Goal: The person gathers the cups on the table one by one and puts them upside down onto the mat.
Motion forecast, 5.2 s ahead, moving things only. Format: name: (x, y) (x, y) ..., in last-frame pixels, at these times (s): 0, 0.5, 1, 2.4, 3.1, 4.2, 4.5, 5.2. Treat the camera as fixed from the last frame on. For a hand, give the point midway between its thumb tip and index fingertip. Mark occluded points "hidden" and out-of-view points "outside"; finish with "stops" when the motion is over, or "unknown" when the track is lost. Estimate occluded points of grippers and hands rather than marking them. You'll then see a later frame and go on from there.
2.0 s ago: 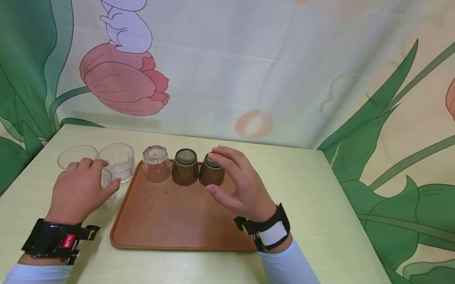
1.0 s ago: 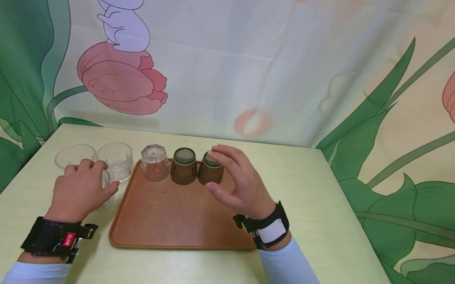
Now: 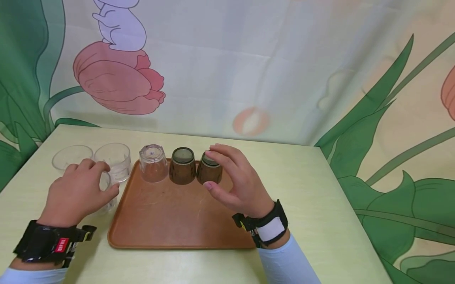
tall clear faceted glass: (100, 192) (105, 187) (114, 181) (151, 178) (164, 176) (177, 177) stops
left hand: (121, 175) (124, 171) (129, 165) (154, 162) (162, 161) (170, 162) stops

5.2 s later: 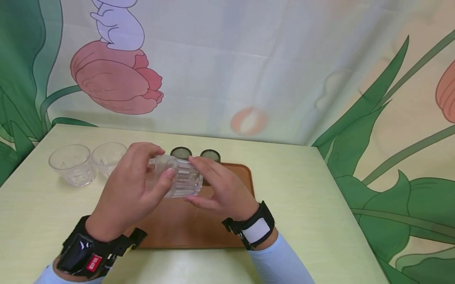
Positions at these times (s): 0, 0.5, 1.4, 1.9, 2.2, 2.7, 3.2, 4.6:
left hand: (169, 161) (167, 160) (138, 160) (136, 172) (136, 178) (136, 188) stops

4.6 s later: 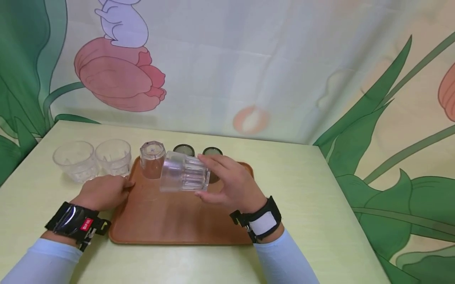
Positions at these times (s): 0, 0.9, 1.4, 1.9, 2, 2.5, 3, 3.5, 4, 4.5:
tall clear faceted glass: (184, 173) (191, 169) (197, 172) (204, 178) (205, 179) (208, 185) (209, 186) stops
right hand: (196, 172) (202, 168) (205, 168) (204, 171) (204, 170) (206, 175) (206, 177) (205, 178) (205, 177) (208, 166)

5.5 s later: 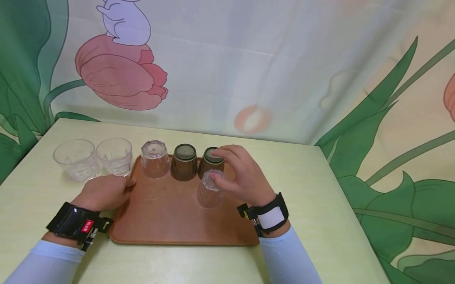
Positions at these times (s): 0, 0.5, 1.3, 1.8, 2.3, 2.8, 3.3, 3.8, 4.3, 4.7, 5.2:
left hand: (142, 183) (142, 183) (171, 160) (181, 161) (182, 162) (175, 156) (157, 144) (152, 142) (144, 147) stops

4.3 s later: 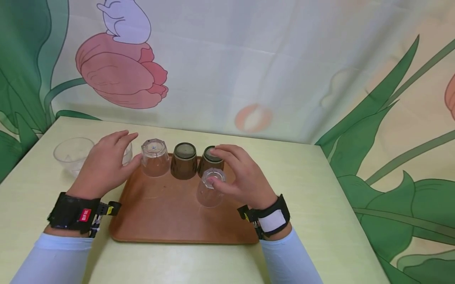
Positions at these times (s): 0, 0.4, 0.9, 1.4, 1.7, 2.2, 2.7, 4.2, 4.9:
left hand: (144, 145) (143, 146) (141, 145) (141, 146) (141, 147) (141, 147) (141, 148) (138, 153) (142, 151)

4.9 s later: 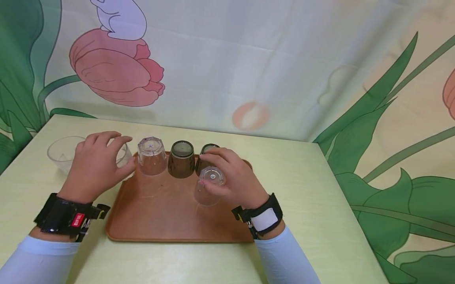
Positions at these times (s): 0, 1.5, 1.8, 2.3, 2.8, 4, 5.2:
wide clear faceted glass: (117, 159) (150, 169) (158, 170) (167, 172) (176, 174) (181, 173) (182, 166)
left hand: (139, 150) (156, 154) (161, 154) (168, 157) (174, 159) (178, 161) (145, 141)
right hand: (200, 166) (193, 170) (192, 171) (190, 172) (188, 173) (186, 173) (192, 168)

